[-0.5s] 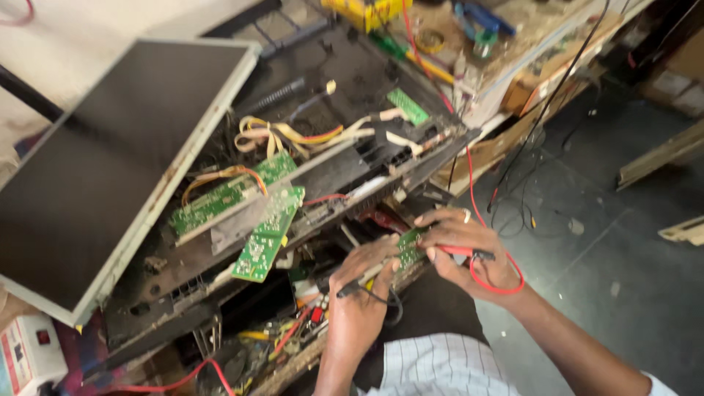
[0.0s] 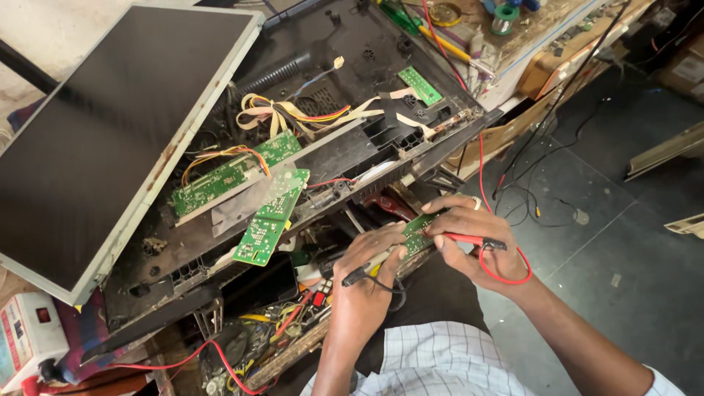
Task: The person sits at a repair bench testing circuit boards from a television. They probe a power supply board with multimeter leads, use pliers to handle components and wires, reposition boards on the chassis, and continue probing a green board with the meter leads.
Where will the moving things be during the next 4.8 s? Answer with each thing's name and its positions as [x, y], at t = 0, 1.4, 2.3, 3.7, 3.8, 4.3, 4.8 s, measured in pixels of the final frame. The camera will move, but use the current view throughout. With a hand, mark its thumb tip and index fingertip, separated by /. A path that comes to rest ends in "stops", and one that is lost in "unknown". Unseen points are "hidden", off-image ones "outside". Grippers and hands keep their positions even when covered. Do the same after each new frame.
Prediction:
right hand: [437, 238]/[432, 234] [438, 247]/[434, 243] [436, 245]/[433, 239] [453, 237]/[438, 213] [448, 236]/[436, 214] [446, 236]/[437, 221] [450, 235]/[444, 219]

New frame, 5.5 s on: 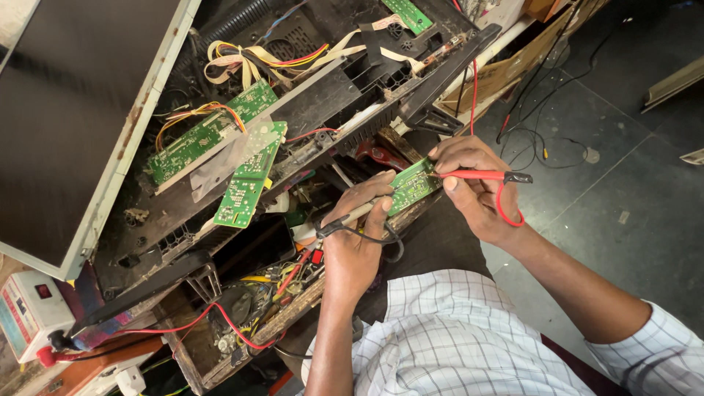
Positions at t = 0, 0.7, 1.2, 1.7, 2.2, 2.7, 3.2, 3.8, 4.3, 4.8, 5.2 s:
small green circuit board: [414, 185] [409, 186] [412, 185] [411, 180] [414, 188] [419, 199] [430, 188] [433, 185] [436, 189] [437, 187] [432, 185]
red multimeter probe: [484, 175] [479, 176] [476, 177] [493, 181] [499, 199] [492, 226] [512, 195] [512, 189] [509, 185] [512, 184] [513, 178]
grey and black multimeter probe: [353, 215] [353, 214] [353, 215] [353, 215] [336, 221] [357, 226] [348, 252] [363, 211] [370, 162] [368, 163] [345, 213]
left hand: [389, 198]/[388, 190] [386, 199]/[389, 188] [387, 200]/[388, 190] [385, 198]/[384, 184] [366, 199]/[373, 182] [380, 199]/[370, 184] [370, 214]/[351, 207] [390, 192]/[382, 177] [402, 167]/[410, 166] [398, 171]/[410, 156] [381, 195]/[372, 177]
right hand: [446, 181]/[442, 172] [442, 179]/[437, 172] [440, 181]/[435, 174] [457, 171]/[447, 154] [445, 193]/[454, 175] [454, 198]/[456, 203] [456, 196]/[471, 175] [462, 199]/[475, 177] [460, 197]/[472, 173] [460, 197]/[474, 172] [461, 193]/[475, 166]

